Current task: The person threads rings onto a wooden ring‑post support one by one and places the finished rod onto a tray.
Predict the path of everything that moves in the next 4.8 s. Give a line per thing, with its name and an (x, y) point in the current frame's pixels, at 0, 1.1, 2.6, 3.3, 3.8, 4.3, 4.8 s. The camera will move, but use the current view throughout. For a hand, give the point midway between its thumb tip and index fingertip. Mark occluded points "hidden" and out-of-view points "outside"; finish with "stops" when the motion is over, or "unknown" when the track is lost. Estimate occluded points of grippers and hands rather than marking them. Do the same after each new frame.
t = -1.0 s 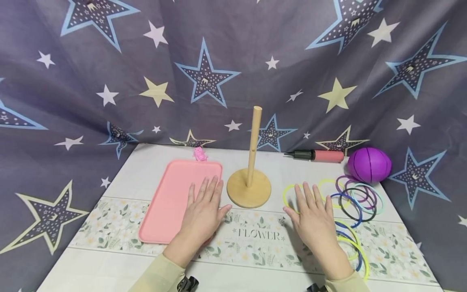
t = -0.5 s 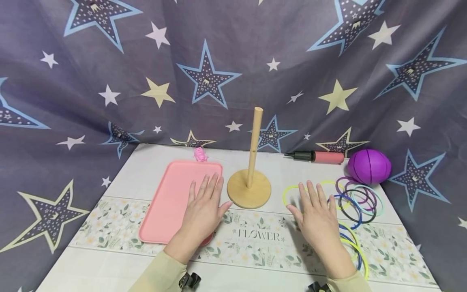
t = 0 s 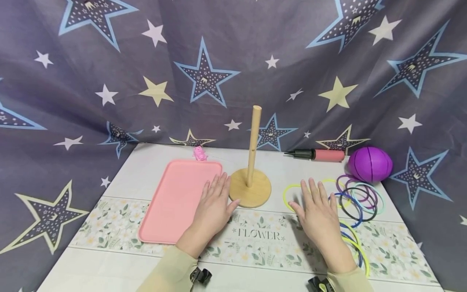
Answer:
yellow plastic ring: (298, 199) (298, 199) (294, 204) (294, 199) (303, 171) (310, 148) (288, 121)
right hand: (291, 190) (294, 189) (305, 201) (305, 193) (314, 173) (321, 149) (303, 123)

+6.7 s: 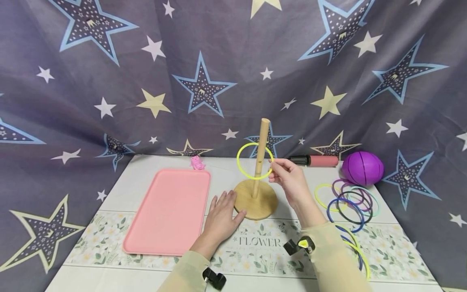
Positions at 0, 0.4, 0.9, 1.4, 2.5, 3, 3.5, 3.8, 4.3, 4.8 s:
yellow plastic ring: (255, 161) (255, 170) (257, 179) (256, 188) (258, 196) stops
right hand: (265, 162) (264, 172) (266, 180) (264, 186) (263, 187) (265, 189) (264, 189) (265, 188) (280, 191) (301, 200)

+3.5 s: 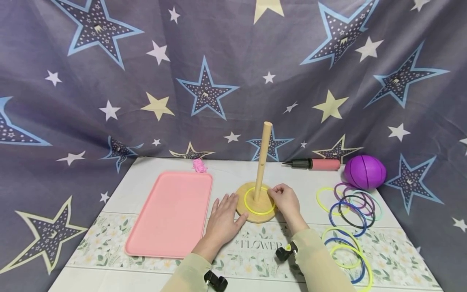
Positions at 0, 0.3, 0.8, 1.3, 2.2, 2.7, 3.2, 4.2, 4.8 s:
right hand: (266, 191) (267, 190) (282, 193) (303, 203) (346, 223) (358, 229) (354, 238) (348, 245) (346, 249)

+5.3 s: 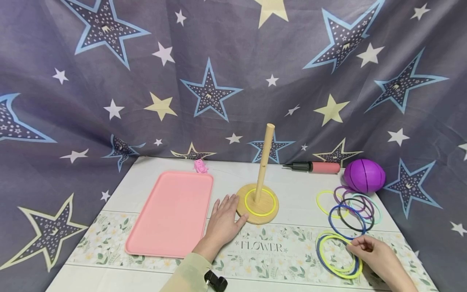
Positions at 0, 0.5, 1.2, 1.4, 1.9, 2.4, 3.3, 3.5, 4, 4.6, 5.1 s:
yellow plastic ring: (340, 255) (332, 246) (333, 224) (330, 212) (322, 185) (309, 166) (284, 138) (279, 137) (273, 145) (267, 159) (265, 170)
right hand: (341, 243) (336, 233) (337, 213) (337, 203) (331, 178) (318, 158) (295, 132) (290, 131) (283, 139) (276, 154) (273, 165)

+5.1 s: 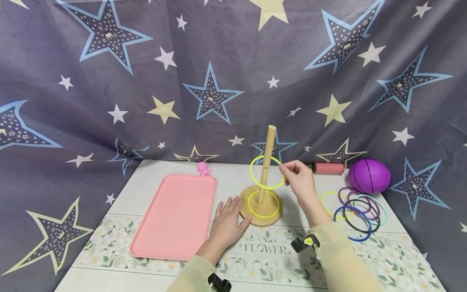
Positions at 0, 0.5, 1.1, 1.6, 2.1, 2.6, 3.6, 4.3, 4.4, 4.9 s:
yellow plastic ring: (268, 172) (265, 184) (264, 198) stops
right hand: (276, 166) (273, 179) (271, 190) (271, 193) (270, 194) (269, 194) (301, 189) (335, 213) (338, 217) (344, 232)

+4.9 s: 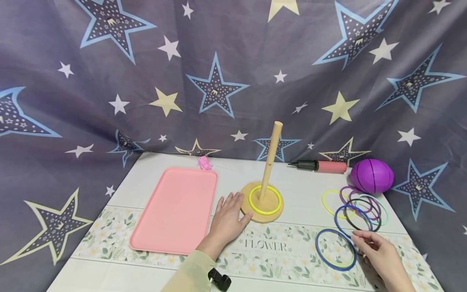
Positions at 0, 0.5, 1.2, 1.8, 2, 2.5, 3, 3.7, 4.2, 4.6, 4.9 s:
blue plastic ring: (336, 249) (336, 249) (337, 249) (340, 251) (340, 247) (343, 231) (338, 206) (320, 174) (312, 157) (303, 145) (293, 138)
right hand: (346, 232) (342, 237) (341, 239) (343, 237) (344, 234) (347, 219) (344, 196) (328, 166) (322, 149) (316, 135) (305, 130)

